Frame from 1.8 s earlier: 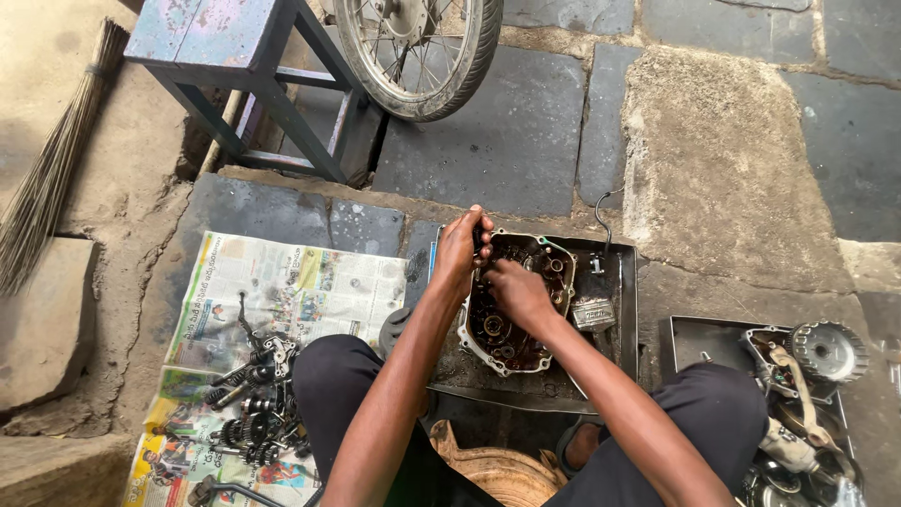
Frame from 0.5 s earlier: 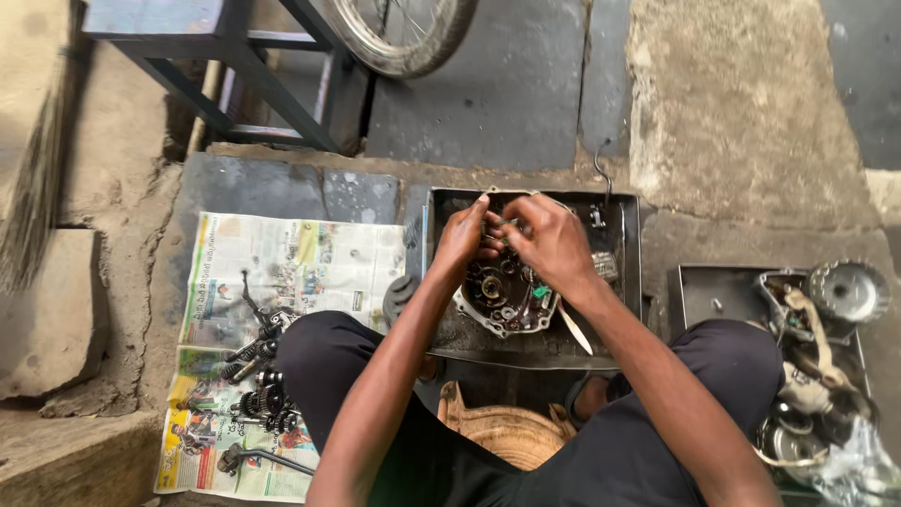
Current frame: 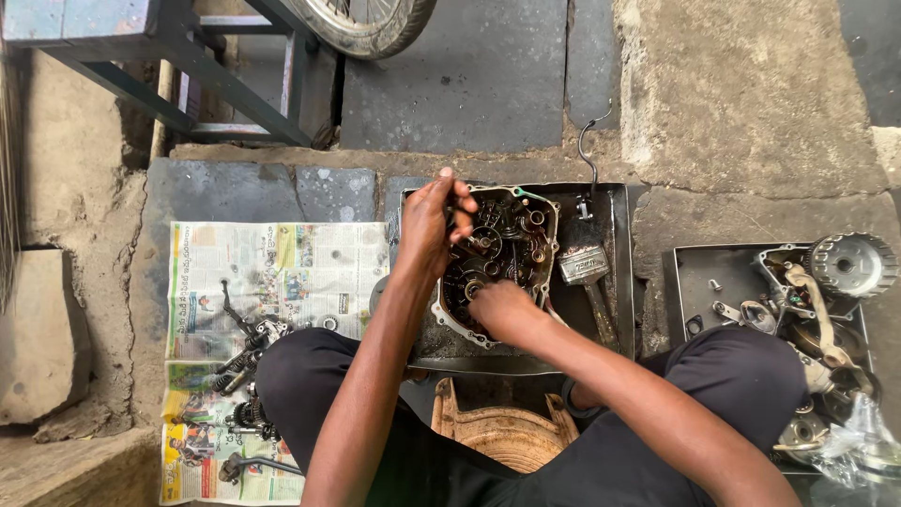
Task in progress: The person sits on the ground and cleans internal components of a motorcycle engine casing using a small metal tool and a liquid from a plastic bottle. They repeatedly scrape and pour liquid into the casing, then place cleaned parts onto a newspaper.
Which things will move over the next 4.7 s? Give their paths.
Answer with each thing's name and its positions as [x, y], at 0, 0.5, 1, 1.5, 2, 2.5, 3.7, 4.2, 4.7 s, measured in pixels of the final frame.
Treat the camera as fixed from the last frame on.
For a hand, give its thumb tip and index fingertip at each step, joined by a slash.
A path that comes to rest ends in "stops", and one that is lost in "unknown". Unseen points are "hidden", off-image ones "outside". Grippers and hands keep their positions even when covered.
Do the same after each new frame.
handful of small metal engine parts: [452, 214] [461, 206] [455, 207] [446, 210] [439, 221] [428, 212] [471, 228] [423, 221] [432, 200]
left hand: [445, 171]/[462, 194] [456, 168]/[477, 191] [445, 168]/[471, 191] [437, 175]/[460, 195] [432, 178]/[438, 213] [408, 167]/[438, 190] [473, 190]/[484, 218] [401, 176]/[425, 205] [405, 161]/[434, 177]
right hand: [492, 313]/[490, 314] [503, 308]/[481, 301] [465, 301]/[469, 308] [476, 282]/[472, 273] [490, 271]/[474, 262] [474, 311]/[460, 303] [538, 207]/[542, 192] [473, 230]/[472, 207] [476, 221]/[476, 196]

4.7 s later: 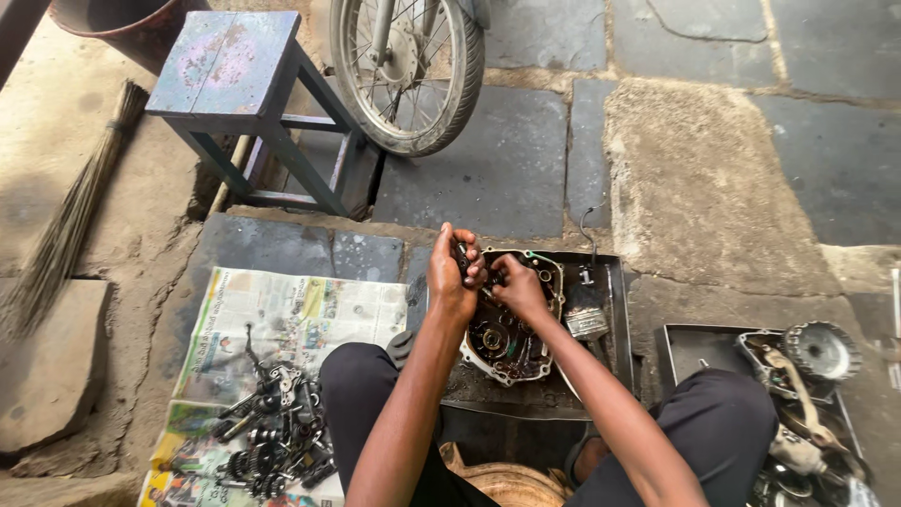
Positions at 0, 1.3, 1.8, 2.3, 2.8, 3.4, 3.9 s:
handful of small metal engine parts: [462, 259] [461, 249] [479, 262] [530, 295] [548, 299] [551, 290] [530, 308]
left hand: [444, 227]/[466, 240] [443, 218]/[468, 229] [463, 230]/[488, 238] [537, 268]/[541, 293] [556, 294]/[542, 307] [554, 279]/[549, 295] [521, 270]/[538, 296]
right hand: [491, 289]/[493, 267] [478, 271]/[497, 268] [507, 266]/[515, 261] [572, 281]/[566, 283] [581, 289]/[575, 288] [579, 285]/[570, 275] [566, 289]/[569, 281]

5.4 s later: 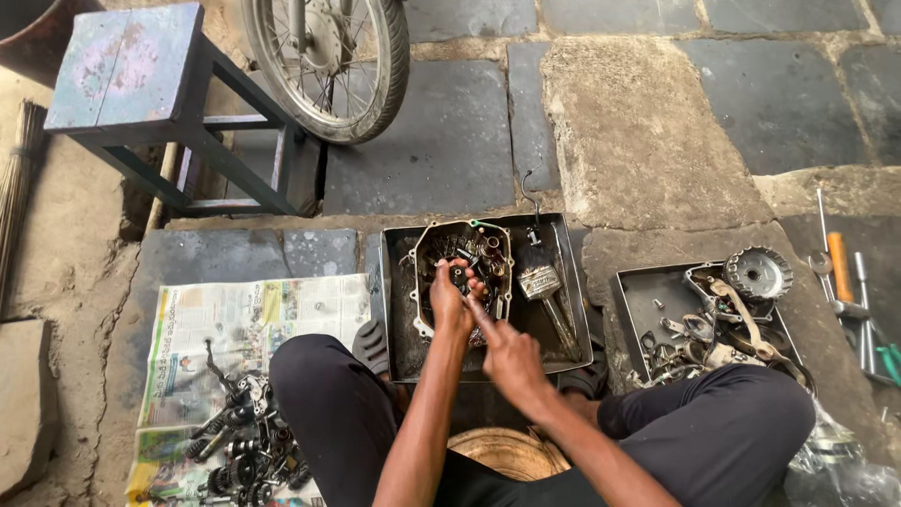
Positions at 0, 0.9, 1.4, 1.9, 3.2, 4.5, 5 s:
white and pink toothbrush: [477, 313] [470, 327] [488, 311] [468, 327] [474, 317] [476, 319] [498, 303]
right hand: [499, 353]/[478, 308] [496, 357]/[480, 303] [503, 340]/[494, 296] [489, 348]/[476, 303] [484, 349]/[482, 305] [493, 368]/[481, 309] [508, 330]/[504, 287]

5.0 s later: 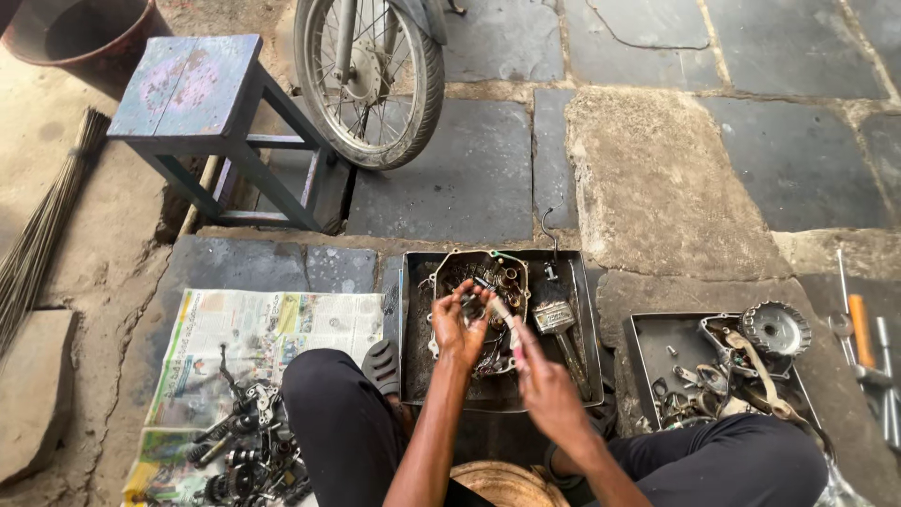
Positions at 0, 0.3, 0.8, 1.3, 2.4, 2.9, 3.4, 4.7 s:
white and pink toothbrush: [514, 335] [521, 327] [543, 331] [536, 363] [489, 352] [476, 332] [504, 345] [490, 367]
left hand: [455, 295]/[470, 286] [480, 290]/[481, 287] [464, 287]/[470, 274] [453, 282]/[467, 271] [458, 285]/[469, 291] [450, 289]/[460, 284] [460, 285]/[474, 280] [457, 292]/[476, 303]
right hand: [521, 363]/[521, 320] [531, 358]/[530, 310] [555, 367]/[549, 320] [561, 391]/[547, 348] [502, 395]/[492, 340] [498, 368]/[479, 322] [512, 372]/[510, 330] [504, 394]/[496, 340]

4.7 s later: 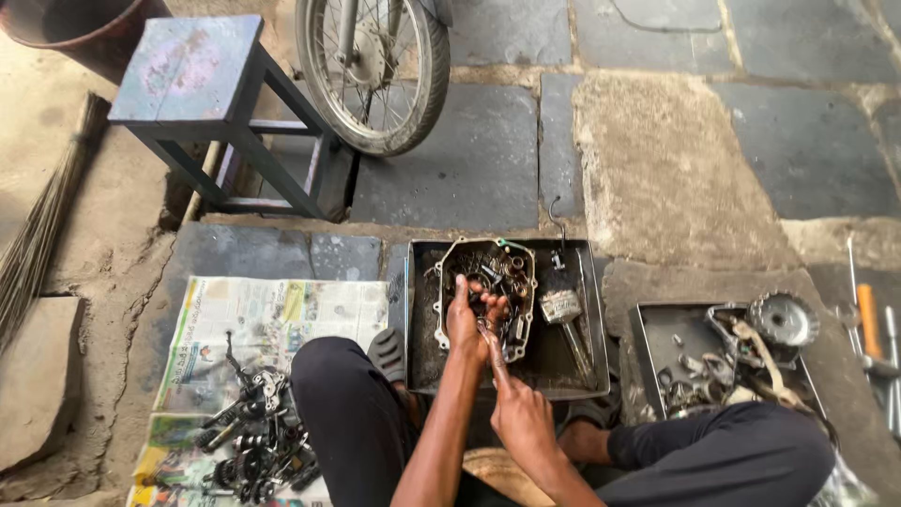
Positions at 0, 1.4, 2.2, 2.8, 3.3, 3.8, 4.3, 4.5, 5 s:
white and pink toothbrush: [496, 355] [505, 335] [561, 322] [519, 331] [496, 341] [492, 331] [520, 314] [532, 313] [523, 315]
left hand: [463, 279]/[482, 291] [471, 278]/[491, 290] [466, 282]/[487, 260] [470, 283]/[488, 280] [456, 282]/[468, 296] [448, 279]/[459, 293] [462, 280]/[477, 269] [476, 280]/[484, 269] [473, 276]/[489, 271]
right hand: [509, 382]/[502, 328] [523, 380]/[512, 322] [573, 364]/[569, 320] [547, 369]/[533, 320] [513, 376]/[500, 331] [512, 375]/[497, 327] [528, 350]/[526, 304] [540, 346]/[540, 298] [533, 343]/[522, 300]

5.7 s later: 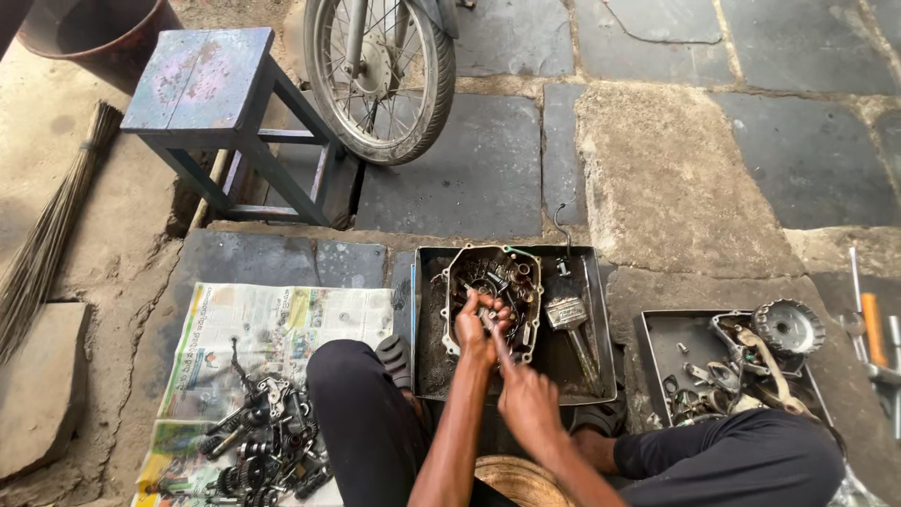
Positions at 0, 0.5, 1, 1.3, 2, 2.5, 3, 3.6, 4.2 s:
handful of small metal engine parts: [487, 315] [486, 316] [490, 305] [489, 311] [496, 318] [522, 310] [533, 313] [534, 319] [533, 327]
white and pink toothbrush: [498, 342] [498, 348] [569, 335] [563, 379] stops
yellow plastic bottle: hidden hidden [760, 414] [760, 414] [760, 414] [709, 251] [641, 297] [643, 301] [631, 293]
left hand: [468, 291]/[487, 301] [471, 289]/[486, 302] [475, 285]/[491, 283] [475, 287]/[488, 311] [496, 298]/[503, 324] [521, 282]/[530, 299] [508, 290]/[547, 291] [514, 299]/[551, 292] [527, 296]/[547, 308]
right hand: [518, 375]/[503, 329] [516, 378]/[497, 329] [579, 366]/[563, 325] [616, 307]/[613, 298] [579, 351]/[587, 335] [722, 252]/[708, 241] [631, 309]/[657, 282] [624, 320]/[657, 281] [612, 311]/[635, 275]

